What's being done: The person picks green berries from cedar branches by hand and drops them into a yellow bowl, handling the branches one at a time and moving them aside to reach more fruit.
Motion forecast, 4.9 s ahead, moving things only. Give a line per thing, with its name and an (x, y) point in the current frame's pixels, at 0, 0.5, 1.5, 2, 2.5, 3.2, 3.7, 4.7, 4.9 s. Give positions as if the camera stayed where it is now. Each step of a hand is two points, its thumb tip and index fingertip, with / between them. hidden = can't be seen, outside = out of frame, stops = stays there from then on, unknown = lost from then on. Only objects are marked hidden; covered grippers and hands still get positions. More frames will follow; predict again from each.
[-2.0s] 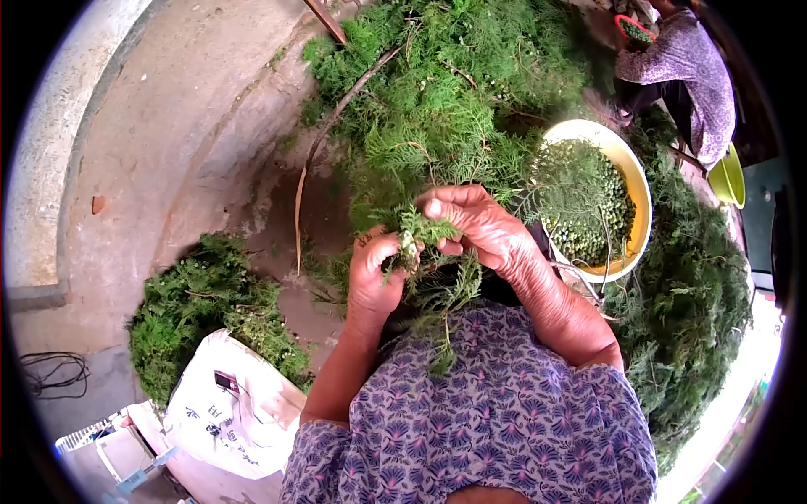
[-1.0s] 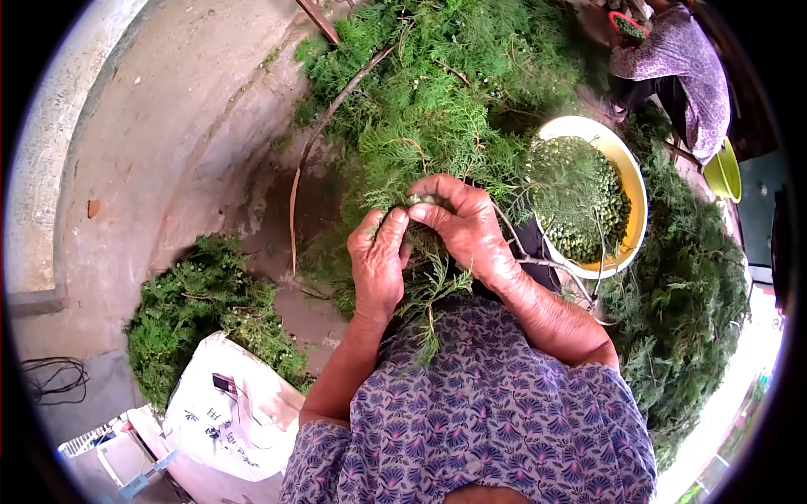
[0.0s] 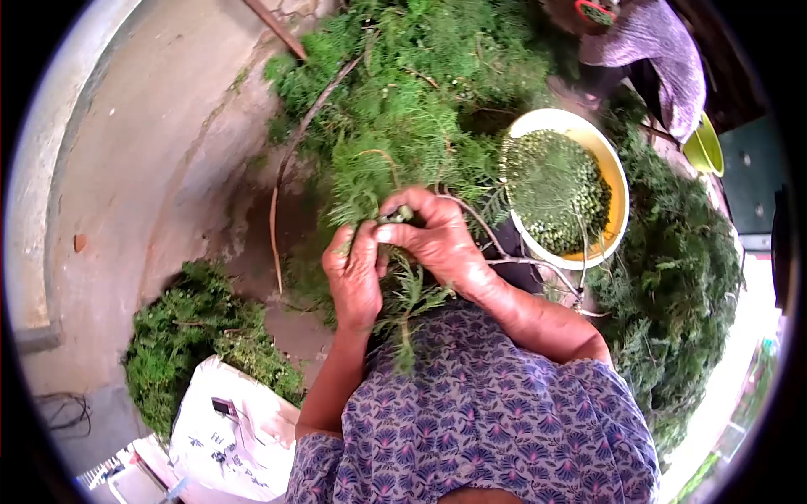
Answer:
forked leafy cedar branch: (429, 220) (434, 218) (376, 244) (385, 246) (456, 230) (424, 96) (512, 22) (729, 206) (735, 309)
left hand: (368, 226)/(378, 232) (351, 228)/(348, 209) (303, 296)/(313, 277) (229, 276)/(221, 265) (436, 299)/(446, 234) (489, 135)/(531, 97) (449, 164)/(429, 140) (467, 162)/(465, 150) (501, 163)/(500, 148)
right hand: (378, 230)/(380, 213) (587, 163)/(589, 144) (414, 299)/(397, 283) (420, 297)/(404, 278) (550, 292)/(573, 253) (574, 254)/(576, 220) (580, 202)/(561, 184) (690, 293)/(683, 276) (733, 370)/(727, 352)

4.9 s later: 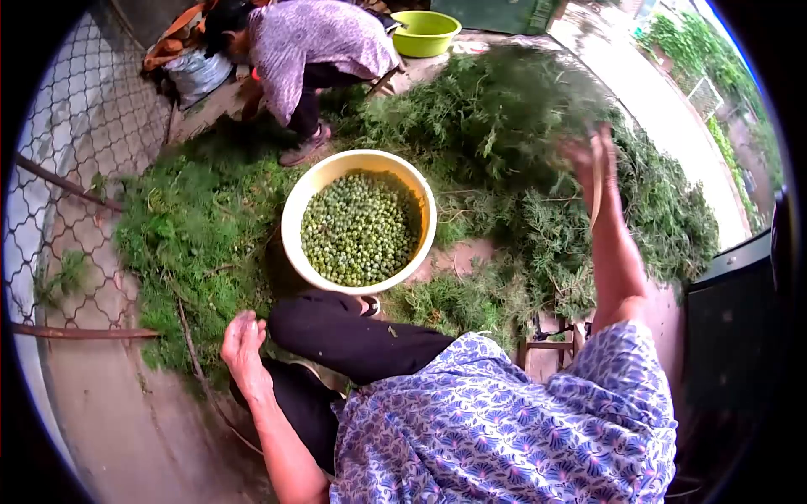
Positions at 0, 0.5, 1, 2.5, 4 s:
small cedar sprig: hidden hidden hidden (281, 345) (170, 341)
left hand: (251, 324)/(246, 312) (178, 403)/(174, 398) (170, 400)/(171, 396) (167, 404)/(169, 397) (172, 345)/(175, 342)
right hand: (607, 130)/(588, 125) (424, 206)/(420, 209) (255, 318)/(256, 317) (280, 343)/(282, 338) (178, 341)/(173, 337)

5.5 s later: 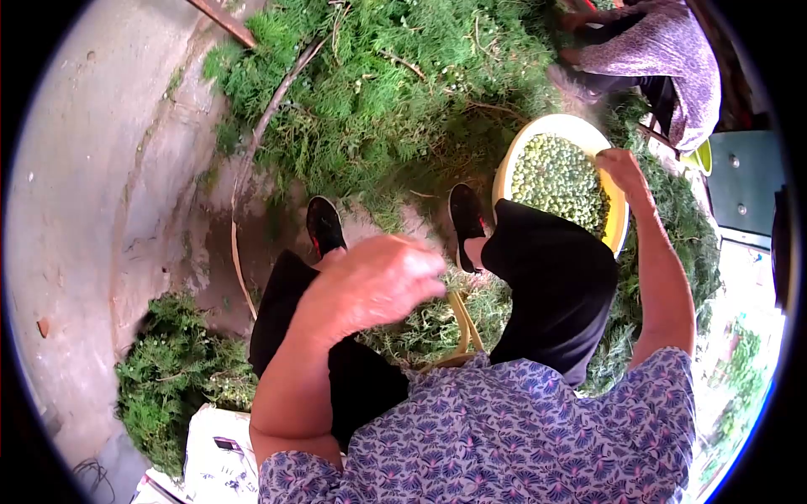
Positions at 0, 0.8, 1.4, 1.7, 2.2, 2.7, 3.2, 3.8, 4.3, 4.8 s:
cedar branch with green berries: (429, 82) (429, 82) (429, 82) (429, 82) (421, 74) (402, 80) (392, 80) (411, 85) (426, 90) (393, 29)
left hand: (434, 285)/(433, 261) (188, 202)/(192, 187) (193, 202)/(199, 186) (213, 187)/(217, 171) (235, 170)/(242, 155) (249, 162)/(256, 146) (238, 160)/(243, 144) (237, 167)/(239, 150) (265, 152)/(269, 132) (300, 170)/(307, 158)
right hand: (593, 156)/(592, 153) (366, 159)/(370, 150) (341, 146)/(348, 145) (312, 208)/(316, 205) (444, 97)/(441, 84) (402, 108)/(412, 111) (388, 126)/(387, 131) (484, 116)/(486, 105) (462, 64)/(462, 66) outside

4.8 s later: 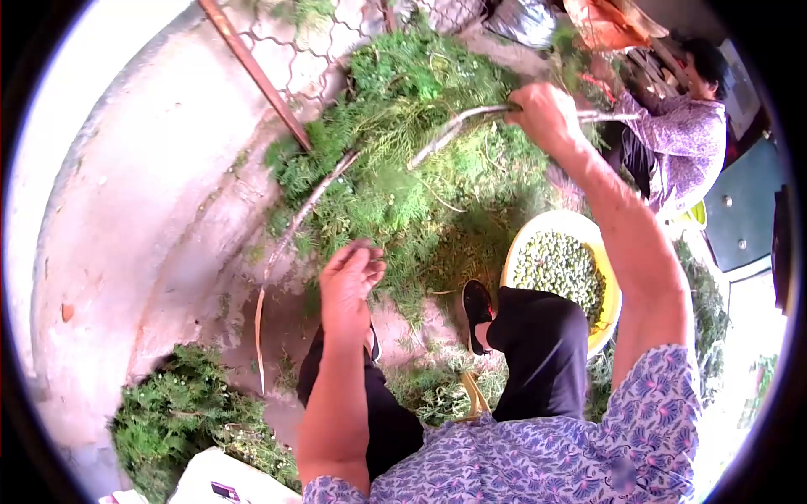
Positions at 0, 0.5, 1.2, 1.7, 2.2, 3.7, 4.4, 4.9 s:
cedar branch with green berries: (422, 157) (414, 336) (468, 403) (453, 406) (468, 402) (468, 402) (459, 413) (467, 404)
thin cedar twig with sparse leaves: hidden (482, 444) (584, 324) (436, 453) (486, 404) (610, 289) hidden hidden
left hand: (363, 249)/(367, 242) (326, 336)/(344, 304) (389, 402)/(387, 387) (410, 394)/(424, 362) (358, 359)/(360, 341) (399, 413)/(399, 391) (442, 460)/(442, 456) (453, 443)/(452, 448)
right hand: (509, 117)/(517, 111) (520, 381)/(507, 370) (568, 387)/(561, 360) (492, 421)/(484, 417) (577, 366)/(573, 359) (651, 342)/(647, 336) (476, 455)/(484, 448) (471, 469)/(472, 462)

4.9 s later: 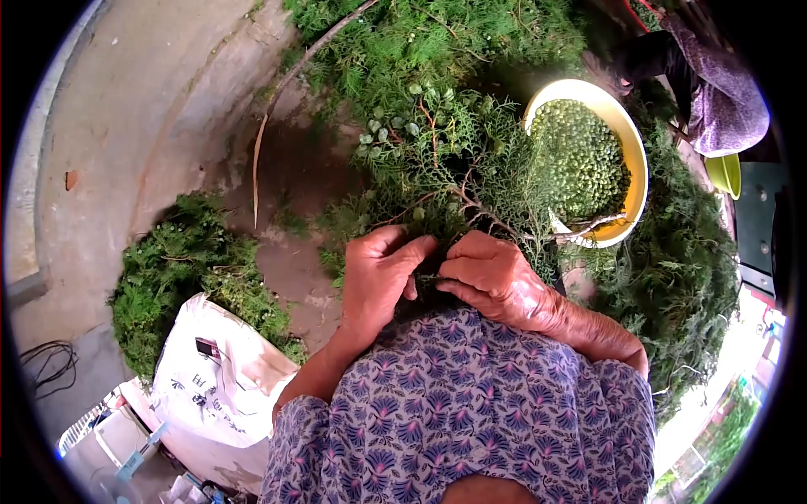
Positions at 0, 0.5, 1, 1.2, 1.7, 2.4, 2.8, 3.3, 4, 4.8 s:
cedar branch with green berries: (454, 189) (447, 176) (416, 204) (416, 205) (414, 198) (421, 202) (415, 210) (402, 203) (440, 193) (438, 190)
left hand: (429, 242)/(428, 251) (429, 239)/(426, 227) (436, 271)/(430, 241) (343, 239)/(343, 232) (373, 211)/(375, 196) (381, 204)/(381, 192) (340, 193)/(358, 197) (326, 197)/(351, 184) (396, 178)/(399, 168) (381, 166)/(385, 171)
right hand: (447, 289)/(449, 275) (432, 240)/(427, 213) (468, 177)/(457, 176) (420, 199)/(422, 196) (396, 199)/(391, 183) (382, 206)/(377, 180) (389, 178)/(385, 183) (385, 192)/(379, 186) (410, 155)/(403, 157) (400, 218)/(400, 186)

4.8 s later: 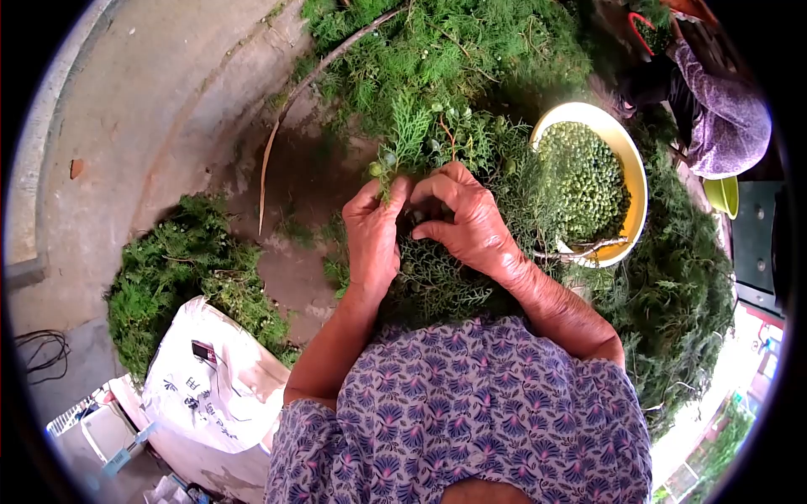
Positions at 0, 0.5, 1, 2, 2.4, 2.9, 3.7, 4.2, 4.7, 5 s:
cedar branch with green berries: (454, 208) (452, 205) (459, 203) (472, 203) (467, 210) (459, 213) (450, 197) (454, 194) (449, 186) (447, 188)
left hand: (402, 182)/(405, 186) (407, 180)/(415, 178) (428, 198)/(421, 195) (439, 206)/(434, 199) (383, 196)/(375, 177) (354, 242)/(346, 219) (384, 274)/(368, 253) (402, 214)/(392, 200) (401, 216)/(396, 209) (392, 212)/(391, 214)
right hand: (418, 233)/(419, 202) (449, 172)/(445, 171) (427, 189)/(420, 178) (445, 199)/(434, 178) (590, 152)/(590, 136) (616, 177)/(618, 157) (431, 230)/(441, 221) (425, 239)/(419, 220) (406, 220)/(404, 189) (391, 214)/(398, 188)

